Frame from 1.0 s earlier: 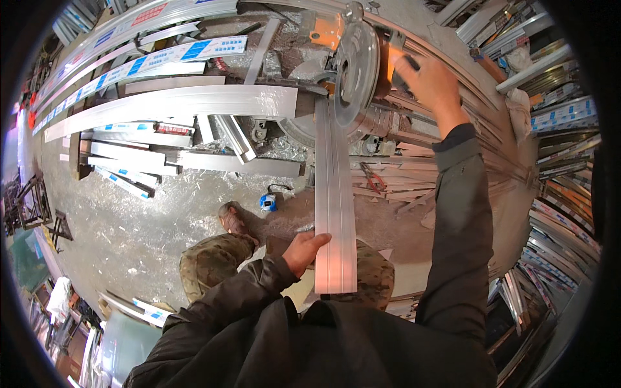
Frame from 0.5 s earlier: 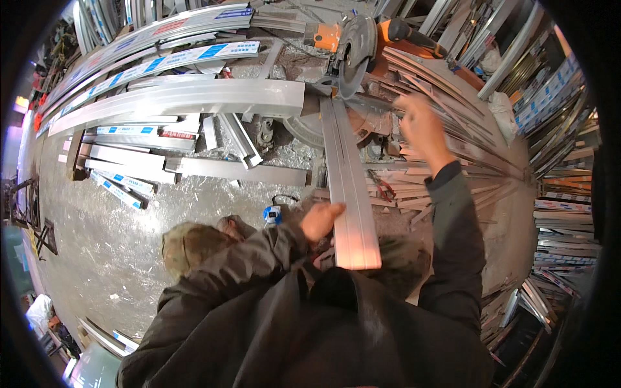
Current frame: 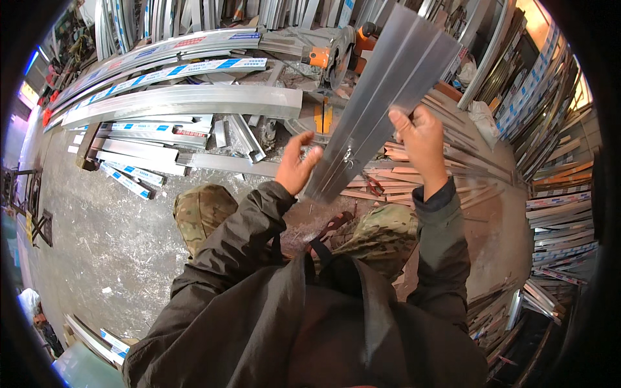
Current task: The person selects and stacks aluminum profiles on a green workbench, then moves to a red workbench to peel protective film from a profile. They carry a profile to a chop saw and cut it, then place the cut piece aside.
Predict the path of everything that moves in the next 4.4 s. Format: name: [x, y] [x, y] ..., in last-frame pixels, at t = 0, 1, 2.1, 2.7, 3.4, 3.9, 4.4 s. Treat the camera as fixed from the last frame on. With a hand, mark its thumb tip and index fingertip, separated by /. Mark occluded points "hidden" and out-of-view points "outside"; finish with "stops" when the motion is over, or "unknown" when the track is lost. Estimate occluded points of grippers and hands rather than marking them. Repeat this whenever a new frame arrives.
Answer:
silver aluminum profile: [378, 107] [317, 172] [323, 177] stops
orange and gray chop saw head: [340, 56] [343, 58] [343, 84] [340, 90] stops
left hand: [316, 147]/[313, 139] [309, 187]/[305, 192] [317, 183]/[312, 189] stops
right hand: [389, 111]/[389, 112] [373, 39]/[386, 31] [359, 92]/[372, 95] [356, 104]/[367, 106] [355, 109]/[367, 112] [355, 110]/[366, 113] [353, 114]/[367, 117]

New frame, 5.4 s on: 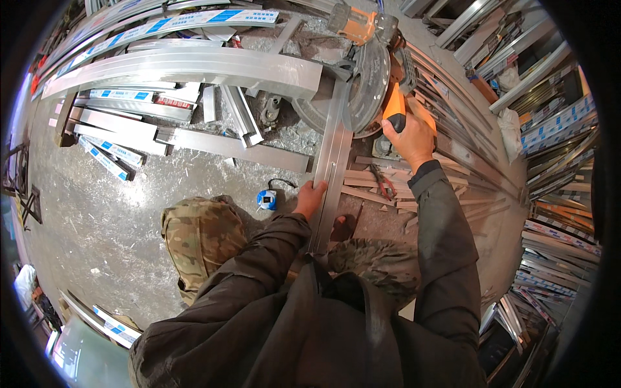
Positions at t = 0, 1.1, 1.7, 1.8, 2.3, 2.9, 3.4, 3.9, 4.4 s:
silver aluminum profile: [332, 167] [340, 183] [360, 174] [366, 166] [389, 137] [390, 134] [345, 244] [82, 192] hidden
orange and gray chop saw head: [372, 80] [374, 88] [380, 66] [382, 61] [390, 47] [392, 43] [379, 32] [379, 32] hidden
left hand: [325, 184]/[317, 187] [341, 226]/[330, 222] [370, 211]/[360, 214] [377, 200]/[369, 204] [404, 152]/[397, 166] [405, 150]/[399, 164] [370, 272]/[362, 280] [112, 215]/[138, 223] unknown
right hand: [383, 122]/[401, 125] [382, 129]/[399, 128] [397, 104]/[414, 110] [400, 98]/[415, 105] [409, 73]/[423, 88] [415, 65]/[424, 74] [417, 116]/[428, 98] [79, 236]/[98, 248] unknown

